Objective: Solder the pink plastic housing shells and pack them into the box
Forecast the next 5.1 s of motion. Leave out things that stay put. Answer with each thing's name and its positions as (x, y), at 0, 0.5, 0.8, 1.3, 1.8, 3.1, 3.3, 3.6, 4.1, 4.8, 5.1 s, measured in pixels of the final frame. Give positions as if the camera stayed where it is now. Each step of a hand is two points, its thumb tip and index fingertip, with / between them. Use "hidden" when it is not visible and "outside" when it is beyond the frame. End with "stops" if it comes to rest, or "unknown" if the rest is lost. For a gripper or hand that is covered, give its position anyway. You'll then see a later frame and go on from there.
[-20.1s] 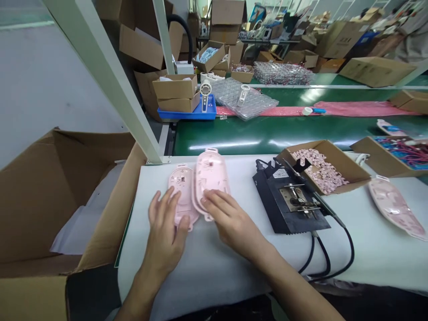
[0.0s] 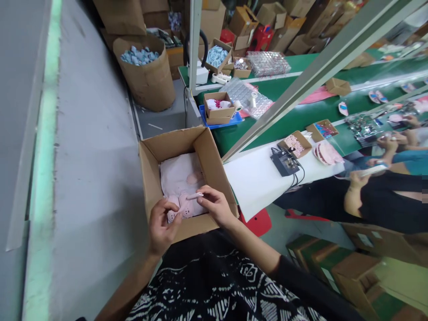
small pink plastic pieces: (191, 199) (189, 206) (186, 205) (183, 206) (183, 213) (189, 219) (191, 219) (192, 219) (193, 216) stops
left hand: (180, 214)/(167, 198) (183, 222)/(171, 204) (176, 218)/(166, 203) (177, 216)/(172, 203) (183, 215)/(182, 204) (191, 220)/(192, 216) (193, 221)/(193, 228) (193, 222)/(193, 230) (193, 224)/(193, 218) (187, 221)/(195, 214) (189, 220)/(195, 211)
right hand: (198, 199)/(196, 194) (197, 200)/(196, 195) (200, 199)/(196, 198) (195, 211)/(191, 202) (192, 218)/(186, 209) (197, 206)/(202, 216) (194, 205)/(197, 220) (194, 207)/(194, 215) (195, 225)/(192, 209) (198, 228)/(191, 207) (202, 222)/(193, 203)

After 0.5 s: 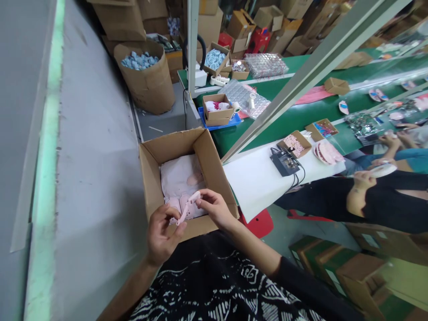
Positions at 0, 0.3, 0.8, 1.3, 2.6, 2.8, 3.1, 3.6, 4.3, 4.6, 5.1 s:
small pink plastic pieces: (188, 207) (186, 206) (183, 208) (182, 214) (189, 220) (190, 220) (191, 220) (192, 216) (192, 218) (192, 216) (185, 215)
left hand: (182, 223)/(170, 205) (175, 219)/(166, 204) (176, 217)/(172, 205) (182, 217)/(181, 205) (191, 221)/(191, 217) (192, 222)/(193, 229) (192, 223)/(193, 231) (192, 225)/(193, 220) (186, 222)/(194, 215) (188, 221)/(194, 211) (190, 215)/(194, 209)
right hand: (196, 201)/(195, 196) (199, 200)/(196, 199) (194, 212)/(190, 203) (191, 219)/(186, 210) (196, 206)/(201, 217) (193, 206)/(197, 221) (193, 208)/(194, 216) (194, 226)/(191, 210) (197, 228)/(190, 208) (200, 223)/(192, 203) (188, 224)/(185, 202)

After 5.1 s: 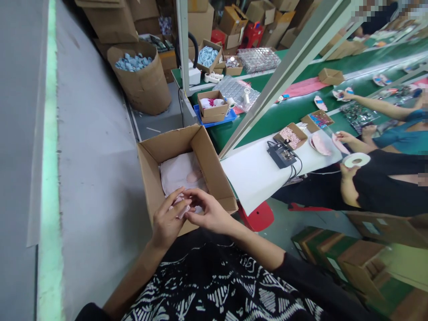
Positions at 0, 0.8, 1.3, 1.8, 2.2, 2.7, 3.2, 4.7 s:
small pink plastic pieces: (183, 207) (182, 218) (186, 225) (183, 230) (182, 227) (181, 235) (174, 238) (211, 217)
left hand: (188, 207)/(191, 200) (169, 199)/(185, 212) (176, 198)/(190, 215) (182, 197)/(195, 213) (180, 196)/(190, 219) (181, 199)/(190, 222) (177, 203)/(185, 224) (207, 198)/(216, 211)
right hand: (186, 215)/(182, 195) (190, 207)/(186, 202) (187, 220)/(178, 204) (189, 219)/(187, 212) (188, 216)/(185, 210) (187, 222)/(184, 214) (182, 227)/(180, 220) (213, 220)/(211, 200)

